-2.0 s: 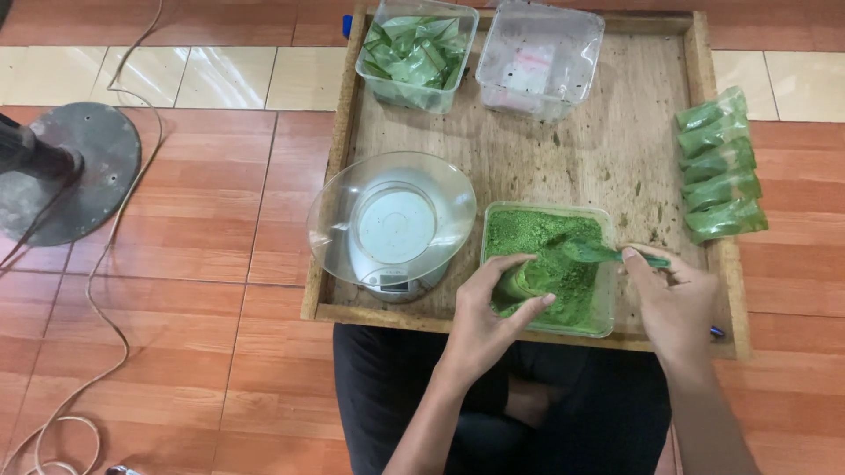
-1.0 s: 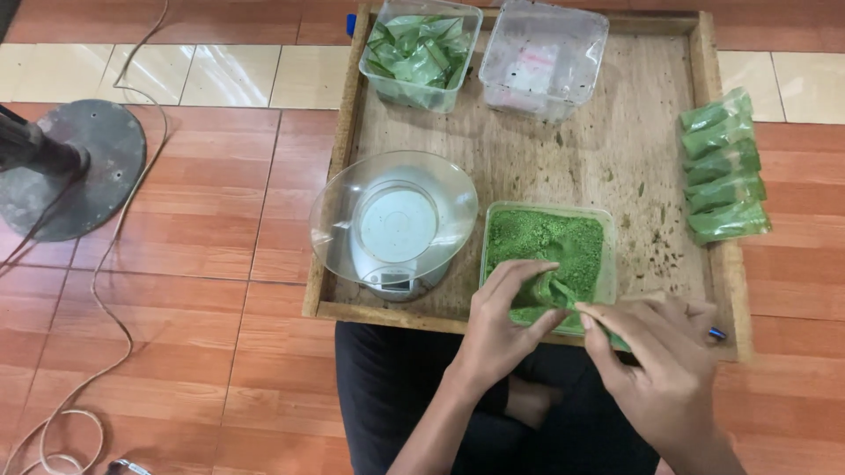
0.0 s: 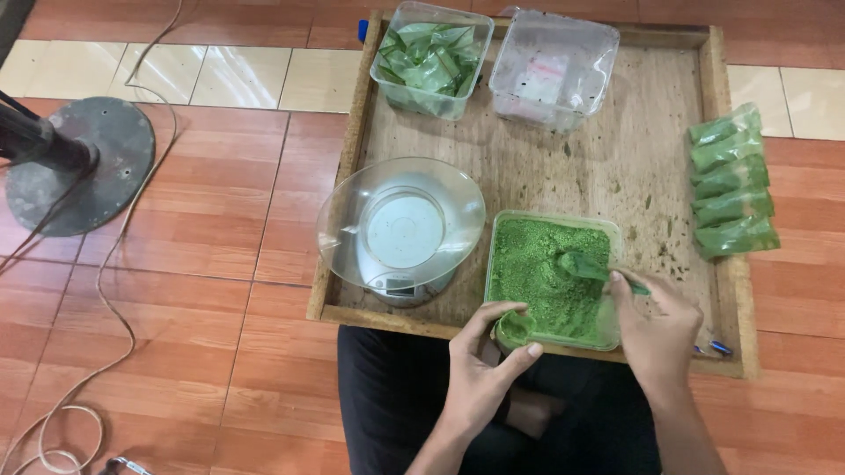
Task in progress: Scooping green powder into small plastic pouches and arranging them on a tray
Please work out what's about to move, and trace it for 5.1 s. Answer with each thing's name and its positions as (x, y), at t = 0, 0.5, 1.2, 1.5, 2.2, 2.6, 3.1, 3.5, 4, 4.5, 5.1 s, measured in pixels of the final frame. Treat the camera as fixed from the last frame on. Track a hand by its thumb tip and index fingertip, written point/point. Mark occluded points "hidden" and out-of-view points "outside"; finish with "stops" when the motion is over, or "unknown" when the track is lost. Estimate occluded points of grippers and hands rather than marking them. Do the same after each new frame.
green plastic spoon: (601, 272) (619, 271) (595, 314) (622, 265) (615, 268) (636, 273) (643, 290) (589, 272) (618, 267) (597, 268) (619, 265)
small plastic pouch of green powder: (514, 330) (522, 325) (540, 304) (514, 301) (522, 298) (538, 291) (527, 289) (498, 284) (521, 284) (522, 286) (531, 289)
left hand: (538, 344)/(525, 308) (551, 340)/(538, 300) (575, 320)/(559, 276) (542, 317)/(529, 277) (553, 315)/(537, 273) (568, 313)/(548, 267) (549, 303)/(542, 266) (486, 277)/(516, 253) (536, 294)/(536, 266) (542, 298)/(541, 267) (559, 309)/(547, 266)
right hand: (613, 281)/(618, 269) (637, 270)/(636, 262) (615, 324)/(611, 315) (640, 280)/(640, 266) (634, 267)/(635, 262) (657, 274)/(660, 263) (661, 301)/(656, 291) (599, 281)/(599, 266) (635, 269)/(639, 260) (608, 277)/(610, 263) (636, 263)/(636, 256)

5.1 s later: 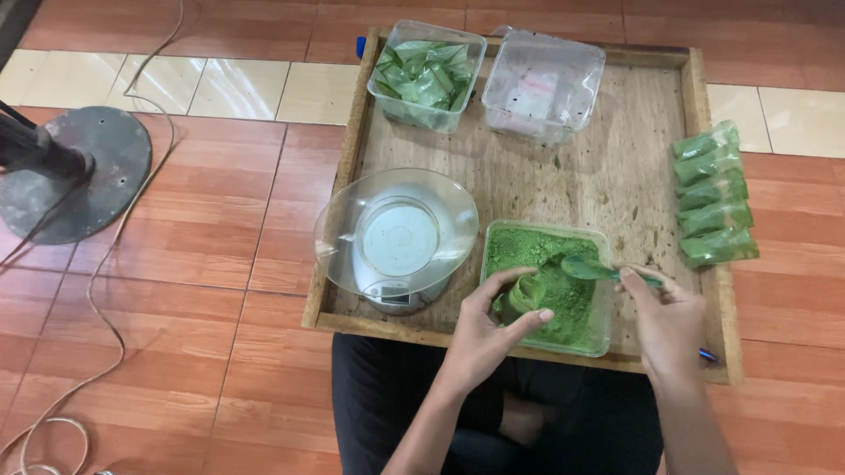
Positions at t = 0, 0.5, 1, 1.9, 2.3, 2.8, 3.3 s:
green plastic spoon: (606, 273) (600, 273) (616, 273) (637, 289) (580, 280) (608, 277) (579, 274)
small plastic pouch of green powder: (522, 296) (517, 296) (533, 299) (485, 294) (500, 294) (434, 234) (437, 230)
left hand: (548, 314)/(537, 273) (542, 312)/(522, 276) (565, 322)/(543, 277) (458, 293)/(493, 270) (486, 292)/(519, 269) (461, 245)/(441, 205) (447, 253)/(447, 208)
right hand: (622, 271)/(622, 265) (614, 275)/(615, 266) (636, 272)/(640, 265) (661, 294)/(661, 286) (588, 286)/(589, 278) (617, 279)/(617, 272) (589, 279)/(587, 272)

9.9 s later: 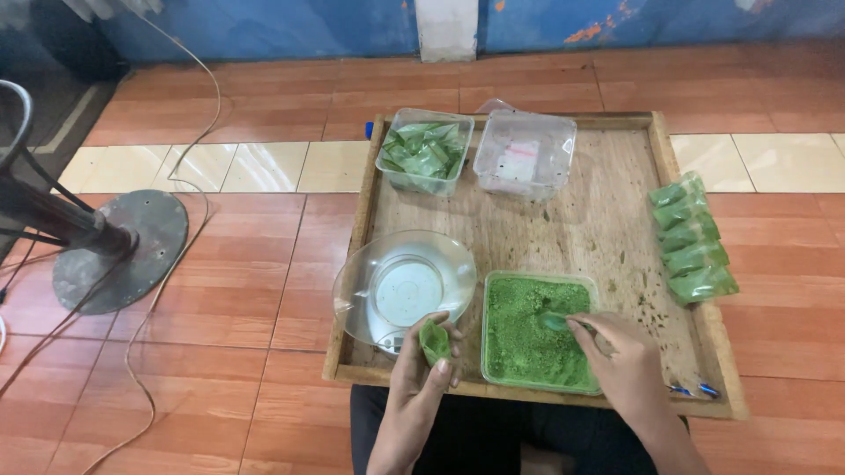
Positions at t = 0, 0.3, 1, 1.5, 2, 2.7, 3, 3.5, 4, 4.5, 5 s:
green plastic spoon: (564, 323) (557, 327) (574, 321) (605, 318) (578, 344) (574, 324) (597, 320) (621, 320) (618, 327) (573, 327) (602, 322)
small plastic pouch of green powder: (434, 343) (451, 354) (495, 353) (520, 342) (519, 338) (489, 332) (522, 341) (536, 339) (522, 334) (516, 330) (531, 327)
left hand: (447, 359)/(444, 316) (468, 366)/(462, 326) (517, 367)/(503, 323) (547, 360)/(528, 323) (545, 354)/(526, 321) (496, 337)/(497, 315) (540, 357)/(526, 324) (562, 358)/(542, 318) (548, 347)/(529, 313) (536, 342)/(523, 311) (553, 348)/(532, 307)
right hand: (570, 330)/(570, 319) (566, 335)/(567, 322) (586, 329)/(590, 315) (634, 316)/(634, 314) (603, 356)/(601, 352) (587, 327)/(588, 315) (622, 313)/(619, 320) (646, 317)/(650, 309) (644, 332)/(646, 324) (582, 337)/(583, 326) (631, 319)/(627, 327)

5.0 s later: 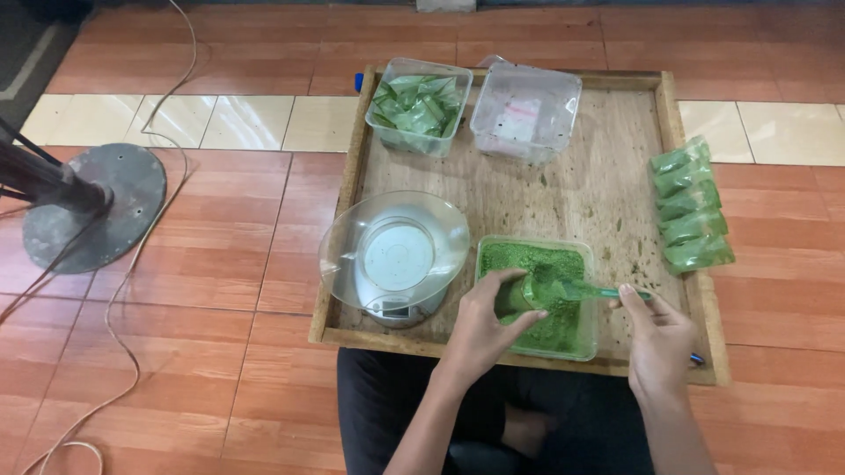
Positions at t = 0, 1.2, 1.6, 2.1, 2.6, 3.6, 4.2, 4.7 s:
green plastic spoon: (594, 290) (567, 291) (582, 290) (604, 290) (579, 310) (587, 292) (592, 305) (572, 297)
small plastic pouch of green powder: (523, 294) (499, 284) (510, 285) (526, 296) (528, 300) (517, 294) (536, 296) (498, 292)
left hand: (543, 315)/(524, 274) (507, 283)/(508, 264) (522, 293)/(512, 267) (548, 310)/(530, 278) (560, 319)/(544, 282) (539, 308)/(526, 273) (565, 313)/(551, 275) (469, 273)/(514, 271)
right hand: (624, 288)/(619, 296) (580, 303)/(585, 289) (600, 295)/(602, 286) (637, 289)/(637, 287) (595, 330)/(602, 324) (609, 293)/(610, 285) (615, 317)/(614, 310) (585, 304)/(586, 296)

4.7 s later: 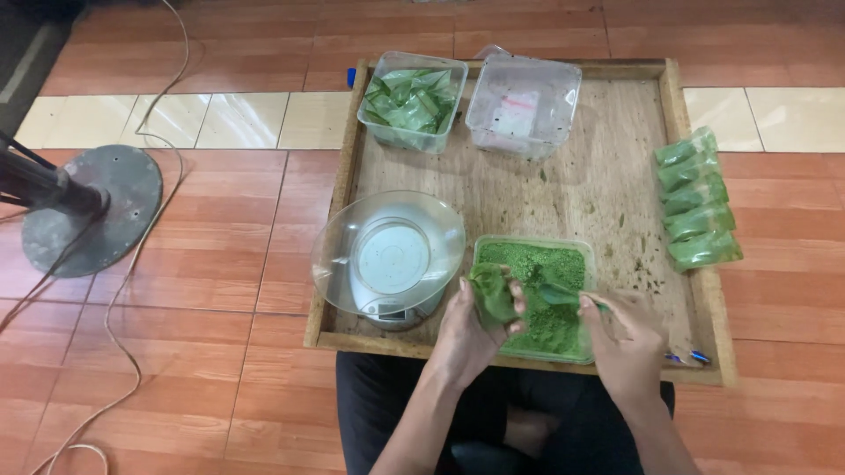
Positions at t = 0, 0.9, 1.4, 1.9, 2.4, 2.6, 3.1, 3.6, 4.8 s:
green plastic spoon: (570, 298) (614, 288) (588, 288) (568, 298) (568, 298) (568, 298) (568, 298) (568, 298) (516, 255)
small plastic pouch of green powder: (492, 294) (521, 295) (519, 293) (562, 336) (693, 316) (710, 283) (702, 274) (694, 270) (694, 270)
left hand: (462, 276)/(509, 272) (548, 316)/(531, 276) (517, 300)/(531, 279) (547, 323)/(591, 349) (524, 365)/(600, 372) (470, 394)/(527, 404) (364, 382)/(414, 388) (376, 380)/(422, 375) (391, 366)/(424, 363)
right hand: (584, 305)/(585, 296) (646, 286)/(649, 279) (612, 297)/(606, 289) (566, 348)/(569, 309) (723, 322)/(728, 304) (731, 278)/(732, 272) (735, 260)/(735, 262) (707, 279)/(711, 266) (529, 275)/(525, 267)

